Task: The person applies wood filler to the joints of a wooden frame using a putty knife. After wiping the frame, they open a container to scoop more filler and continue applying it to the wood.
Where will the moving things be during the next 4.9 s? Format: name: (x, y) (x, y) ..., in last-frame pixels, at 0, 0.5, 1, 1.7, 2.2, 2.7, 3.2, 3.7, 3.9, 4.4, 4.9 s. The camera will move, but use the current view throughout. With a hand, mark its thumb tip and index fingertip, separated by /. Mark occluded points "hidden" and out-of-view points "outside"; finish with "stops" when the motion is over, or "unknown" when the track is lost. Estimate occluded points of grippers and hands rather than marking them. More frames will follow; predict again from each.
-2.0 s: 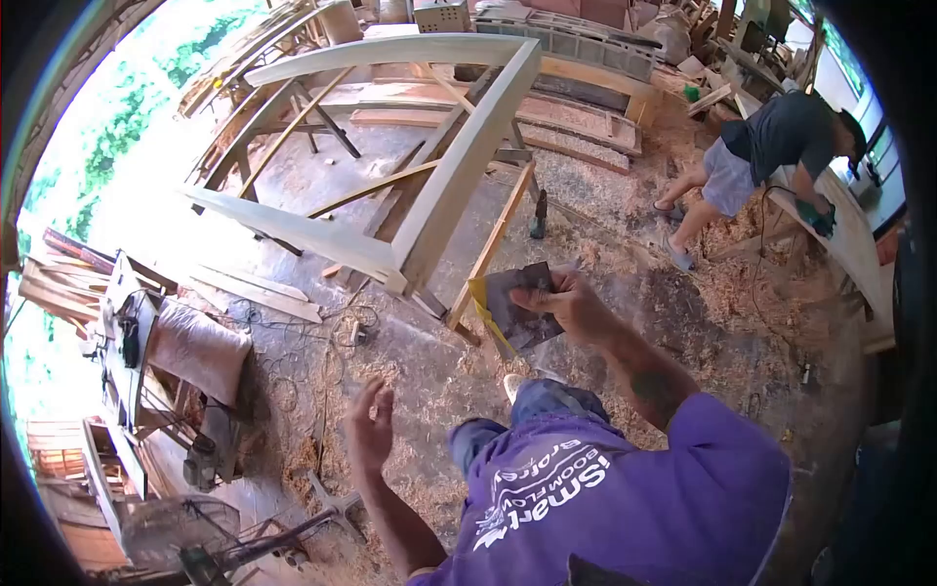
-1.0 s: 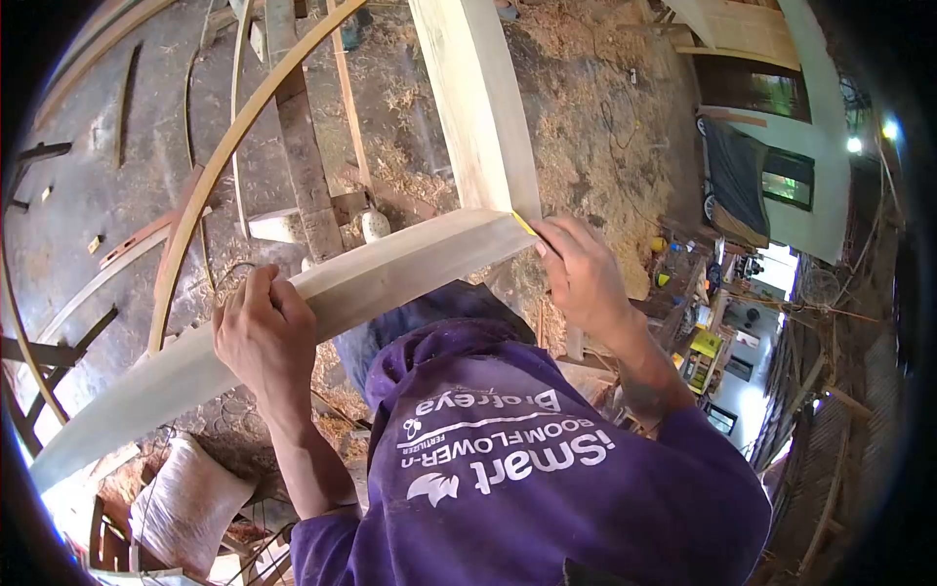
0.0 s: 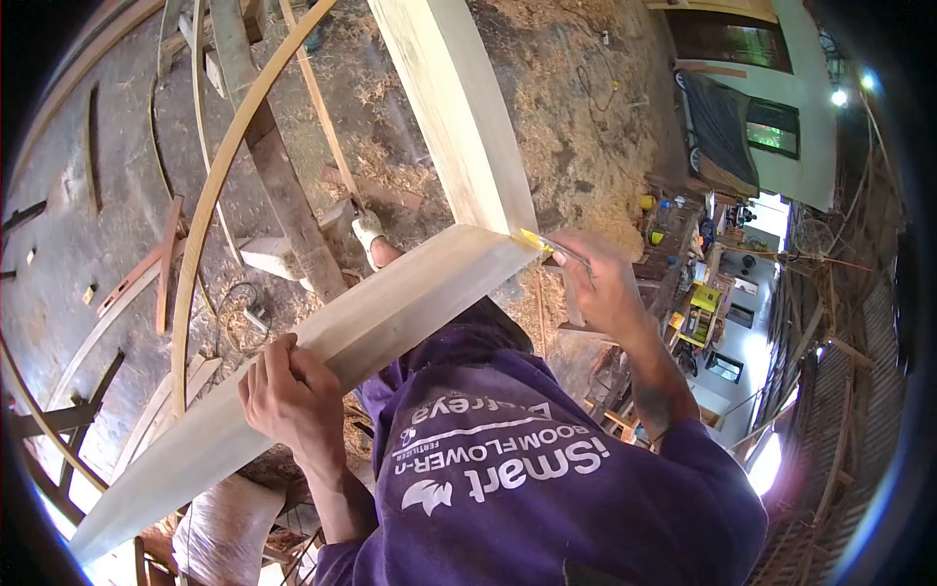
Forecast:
flat metal putty scraper: (558, 249) (593, 263) (462, 223) (466, 220) (463, 201) (459, 221) (458, 210) (446, 184) (468, 200) (454, 217) (454, 219)
left hand: (287, 355)/(290, 341) (284, 355)/(289, 345) (141, 491)/(124, 467) (146, 445)/(149, 420) (142, 442)/(149, 419) stops
right hand: (571, 257)/(556, 237) (596, 256)/(579, 248) (480, 225)/(491, 212) (479, 237)/(490, 233) (464, 193)/(477, 194) (465, 235)/(478, 231) (467, 211)/(480, 211) (446, 190)/(462, 189) (477, 204)/(491, 201) (460, 215)/(474, 212) (463, 225)/(479, 223)

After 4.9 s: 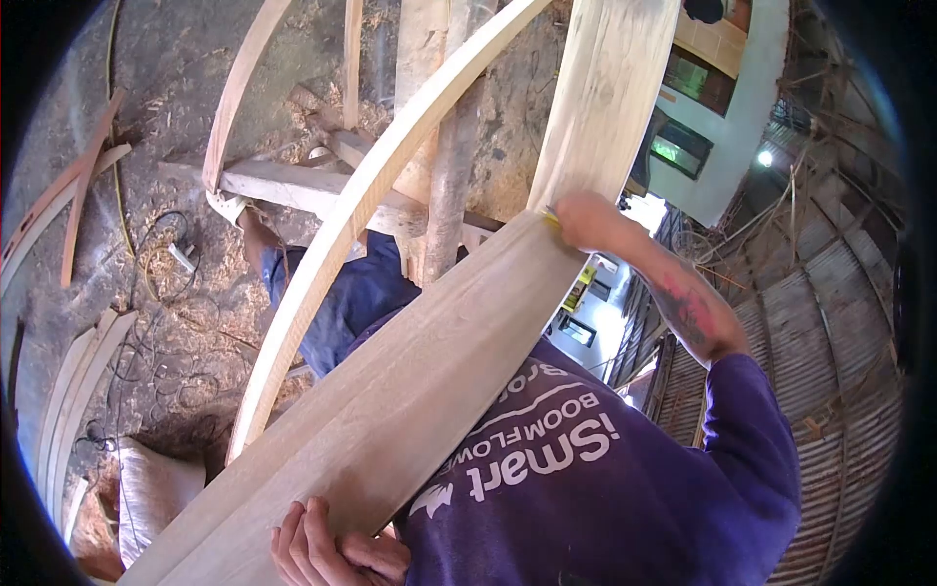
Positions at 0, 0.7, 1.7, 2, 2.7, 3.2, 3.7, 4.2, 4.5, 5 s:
flat metal putty scraper: (553, 217) (564, 210) (554, 218) (552, 224) (547, 210) (547, 216) (566, 227) (584, 205) (545, 216) (544, 223)
left hand: (330, 540)/(308, 502) (326, 540)/(309, 499) (334, 542)/(314, 502) (341, 537)/(316, 499) (322, 550)/(300, 513) (290, 556)/(250, 523) (276, 560)/(237, 528) (285, 553)/(249, 521) stops
right hand: (568, 227)/(572, 227) (584, 219)/(584, 218) (569, 231)/(573, 232) (554, 220)/(560, 223) (574, 208)/(551, 204) (579, 210)/(548, 206) (602, 228)/(571, 223) (619, 213)/(593, 207) (586, 219)/(552, 212) (582, 226)/(547, 217)

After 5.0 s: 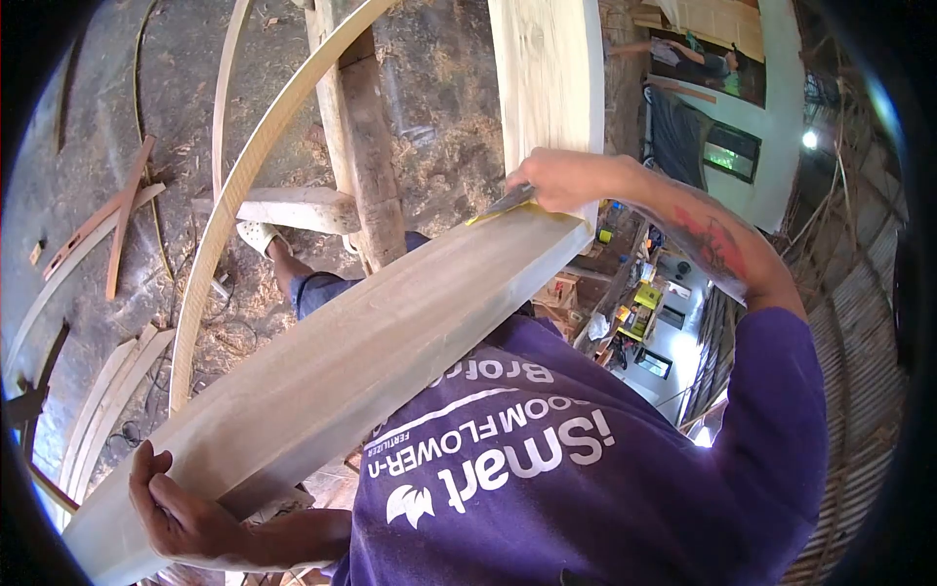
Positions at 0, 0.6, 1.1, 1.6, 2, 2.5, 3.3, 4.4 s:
flat metal putty scraper: (505, 202) (529, 171) (512, 207) (520, 183) (525, 206) (497, 184) (597, 164) (635, 127)
left hand: (148, 479)/(140, 447) (151, 473)/(141, 442) (147, 474)/(138, 443) (145, 470)/(138, 440) (147, 467)/(139, 438) (144, 470)/(134, 437) (142, 462)/(137, 433) (322, 358)/(306, 326)
right hand: (550, 197)/(511, 196) (576, 165)/(548, 169) (553, 199)/(518, 199) (553, 176)/(543, 180) (569, 197)/(542, 203) (544, 176)/(511, 183) (631, 175)/(602, 162) (632, 148)/(623, 127)

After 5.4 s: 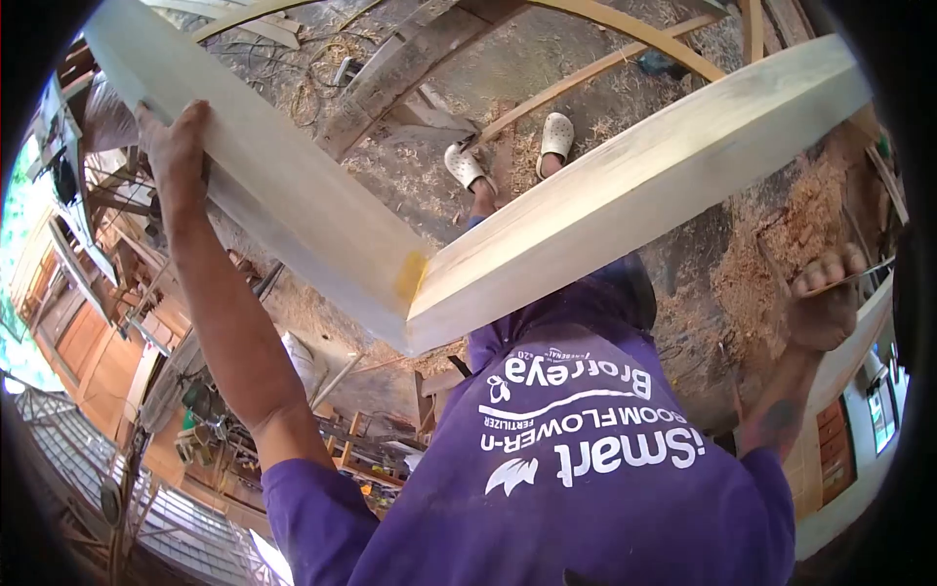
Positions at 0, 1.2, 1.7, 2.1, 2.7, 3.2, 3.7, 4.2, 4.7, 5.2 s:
flat metal putty scraper: (846, 278) (438, 206) outside (759, 20) (611, 131) (618, 170) (676, 86) (500, 140) (639, 146) (624, 139)
left hand: (203, 97)/(157, 97) (193, 127)/(195, 105) (197, 136)/(193, 137) (197, 170)/(193, 154) (206, 100)/(146, 96) (197, 90)/(132, 91) (205, 122)/(198, 127) (184, 110)/(165, 96) (202, 124)/(193, 110) (205, 122)/(197, 119)
right hand: (843, 289)/(849, 259) (446, 212)/(430, 212) outside unknown

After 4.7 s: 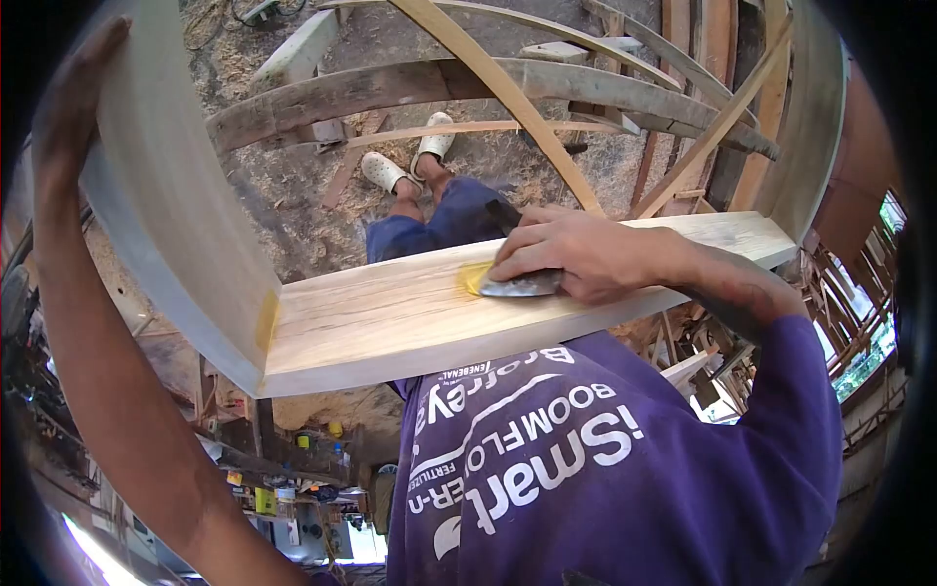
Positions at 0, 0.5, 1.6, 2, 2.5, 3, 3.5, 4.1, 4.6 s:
flat metal putty scraper: (518, 281) (507, 267) (494, 252) (516, 243) (574, 253) (507, 249) (581, 259) (490, 226) (489, 184)
right hand: (562, 274)/(504, 278) (528, 263)/(492, 277) (536, 240)/(489, 250) (547, 221)/(519, 238) (590, 230)/(565, 256) (533, 226)/(498, 249) (582, 249)/(556, 269) (503, 235)/(479, 231) (482, 198)/(456, 182)

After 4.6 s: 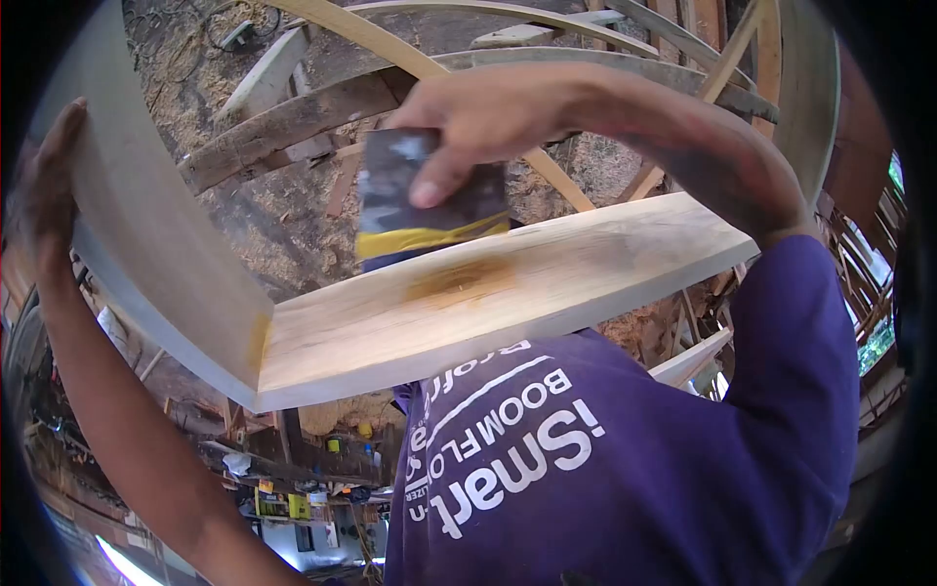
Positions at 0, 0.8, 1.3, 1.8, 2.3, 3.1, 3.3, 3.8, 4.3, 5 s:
flat metal putty scraper: (430, 193) (500, 270) (572, 229) (311, 296) (674, 392) (541, 363) (547, 347) (607, 322) (516, 389) (598, 376)
left hand: (77, 129)/(74, 104) (79, 108)/(70, 100) (77, 124)/(83, 91) (73, 113)/(82, 83) unknown
right hand: (417, 211)/(402, 195) (553, 273)/(527, 262) (586, 236)/(604, 225) (331, 309)/(366, 279) (650, 403)/(671, 381) (539, 380)/(546, 360) (549, 365)/(560, 341) (616, 348)/(623, 321) (521, 408)/(527, 390) (586, 370)/(592, 356)

